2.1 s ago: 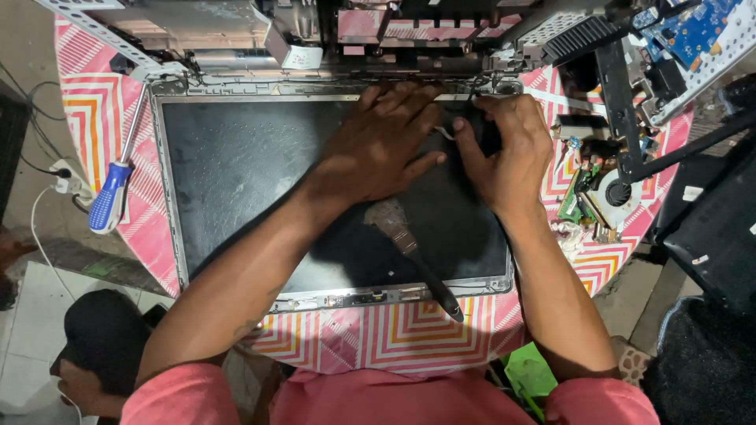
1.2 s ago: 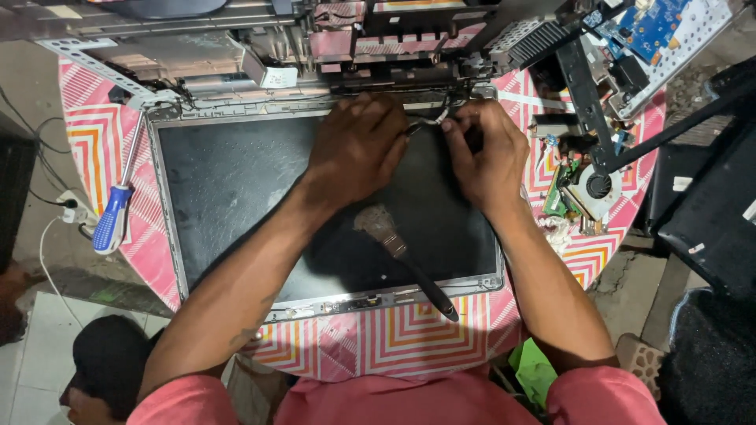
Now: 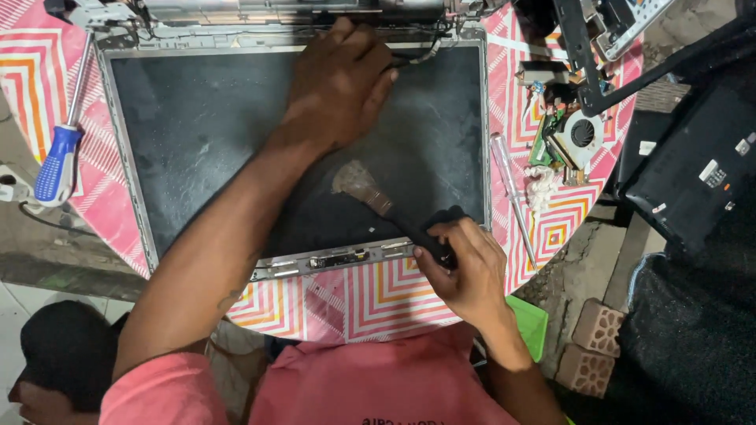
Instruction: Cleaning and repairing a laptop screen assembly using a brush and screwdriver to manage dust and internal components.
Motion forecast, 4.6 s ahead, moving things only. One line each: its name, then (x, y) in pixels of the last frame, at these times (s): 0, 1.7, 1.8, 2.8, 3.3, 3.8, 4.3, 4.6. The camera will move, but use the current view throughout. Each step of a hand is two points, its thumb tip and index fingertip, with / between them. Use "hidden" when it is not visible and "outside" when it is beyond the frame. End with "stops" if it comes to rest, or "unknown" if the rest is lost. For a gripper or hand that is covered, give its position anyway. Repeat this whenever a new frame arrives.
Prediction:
black-handled paintbrush: (396, 215) (390, 276) stops
clear-handled screwdriver: (510, 192) (510, 192) (510, 192) (523, 208) (467, 223) (464, 245) (461, 252) (437, 285)
black and silver display cable: (423, 57) (425, 70) (423, 72) (374, 87) stops
left hand: (390, 73)/(389, 59) (395, 79)/(403, 66) (395, 81)/(402, 69) (273, 231)/(268, 223) (321, 282)/(306, 267) (322, 275)/(304, 274) (323, 275)/(305, 274) (319, 279)/(304, 276)
right hand: (420, 251)/(432, 237) (445, 251)/(451, 236) (463, 232)/(475, 220) (536, 199)/(533, 192) (456, 228)/(472, 210) (448, 247)/(459, 237) (438, 248)/(455, 239) (412, 288)/(416, 276)

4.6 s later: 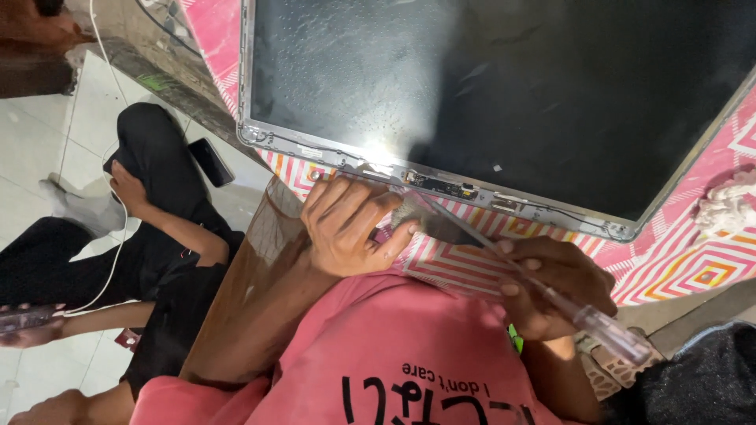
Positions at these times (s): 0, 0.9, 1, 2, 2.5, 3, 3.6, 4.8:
clear-handled screwdriver: (555, 297) (522, 299) (524, 299) (577, 308) (513, 320) (488, 301) (500, 297) (485, 302)
left hand: (415, 219)/(397, 204) (411, 212)/(395, 202) (411, 212)/(395, 203) (414, 215)/(401, 193) (416, 212)/(402, 190) (415, 211)/(402, 189) (402, 198)/(408, 179) (415, 200)/(410, 196)
right hand: (509, 273)/(525, 267) (499, 282)/(502, 277) (504, 283)/(506, 277) (547, 292)/(563, 285) (486, 315)/(495, 313) (469, 303)/(475, 307) (487, 296)/(485, 301) (462, 303)/(466, 302)

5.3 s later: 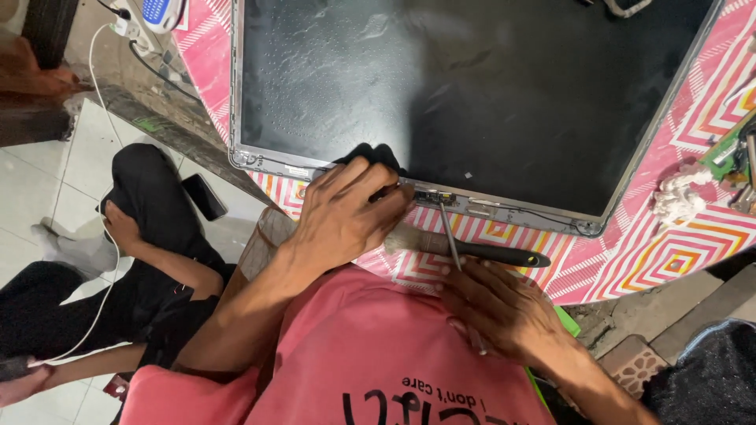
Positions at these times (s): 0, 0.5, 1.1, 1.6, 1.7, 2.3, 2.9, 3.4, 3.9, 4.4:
clear-handled screwdriver: (463, 287) (462, 286) (497, 302) (530, 310) (530, 309) (543, 307) (544, 310) (540, 305) stops
left hand: (405, 197)/(403, 193) (409, 191)/(402, 188) (421, 206)/(431, 193) (440, 219)/(440, 211) (439, 214)/(438, 210) (438, 221)/(440, 199) (431, 211)/(443, 188) (432, 201)/(438, 185) (438, 193)/(437, 183) (432, 189)/(436, 189)
right hand: (458, 319)/(445, 291) (461, 316)/(448, 298) (470, 328)/(474, 315) (510, 308)/(526, 315) (511, 303)/(524, 311) (543, 314)/(542, 307) (543, 306)/(539, 303) (543, 301)/(544, 302) (542, 298)/(543, 299) (544, 296)/(538, 295)

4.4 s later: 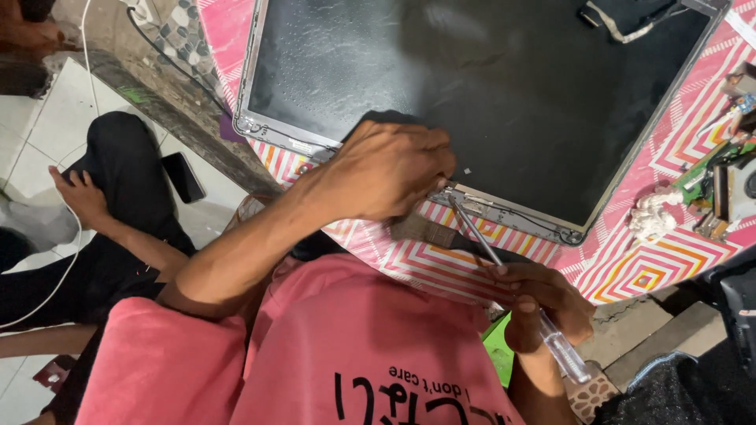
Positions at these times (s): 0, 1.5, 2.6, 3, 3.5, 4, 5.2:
clear-handled screwdriver: (523, 297) (548, 298) (532, 288) (516, 309) (531, 269) (526, 292) (560, 272)
narrow webcam circuit board: (435, 191) (424, 186) (416, 188) stops
left hand: (432, 176)/(436, 177) (418, 201)/(412, 198) (422, 210)/(424, 199) (413, 208)/(425, 196) (423, 197)/(409, 199) (423, 190)/(409, 197) (421, 200)/(410, 198)
right hand: (524, 290)/(518, 292) (556, 295)/(541, 294) (527, 300)/(529, 287) (493, 285)/(489, 296) (480, 243)/(482, 229) (480, 242)/(494, 247) (482, 225)/(485, 227)

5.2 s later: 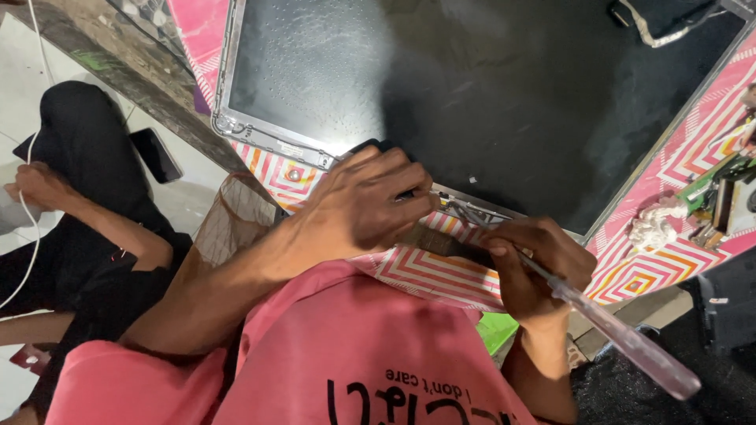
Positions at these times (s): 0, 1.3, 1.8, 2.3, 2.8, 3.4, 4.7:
clear-handled screwdriver: (567, 295) (557, 293) (529, 315) (533, 314) (552, 305) (539, 314) (555, 301)
narrow webcam circuit board: (419, 195) (418, 198) (418, 198) (421, 197) (415, 197) (418, 195) (406, 159)
left hand: (425, 213)/(413, 211) (428, 209)/(415, 214) (426, 210)/(413, 214) (442, 223)/(413, 213) (431, 210)/(414, 214) (420, 208)/(413, 209) (405, 179)/(412, 175)
right hand: (488, 241)/(489, 241) (487, 245)/(468, 228) (462, 243)/(453, 238) (466, 242)/(457, 237) (485, 250)/(468, 238) (477, 251)/(470, 238) (501, 253)/(481, 227)

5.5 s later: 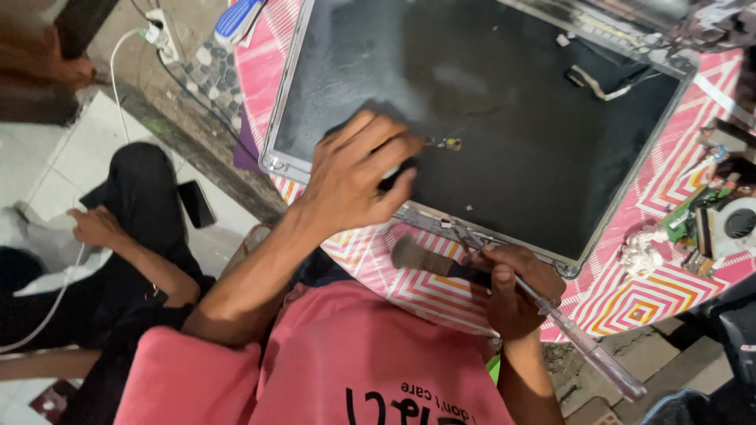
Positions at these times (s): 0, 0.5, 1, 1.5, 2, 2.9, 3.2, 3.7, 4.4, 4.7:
clear-handled screwdriver: (553, 313) (539, 215) (530, 180) (531, 186) (536, 181) (532, 174) (533, 176) (534, 177) (532, 168) (535, 161)
narrow webcam circuit board: (435, 143) (411, 150) (411, 150) (411, 150) (411, 150) (411, 131) stops
left hand: (412, 163)/(422, 143) (381, 181)/(371, 150) (383, 183)/(370, 139) (385, 190)/(369, 139) (386, 176)/(376, 129) (383, 155)/(381, 151) (388, 156)/(380, 153) (384, 154)/(387, 149) (384, 144)/(382, 148) (384, 138)/(387, 139)
right hand: (499, 268)/(484, 252) (503, 171)/(494, 153) (488, 139)/(478, 125) (487, 146)/(476, 135) (494, 137)/(485, 127) (488, 130)/(480, 118) (488, 133)/(481, 123) (488, 133)/(481, 122) (491, 125)/(483, 112) (493, 122)/(485, 109)

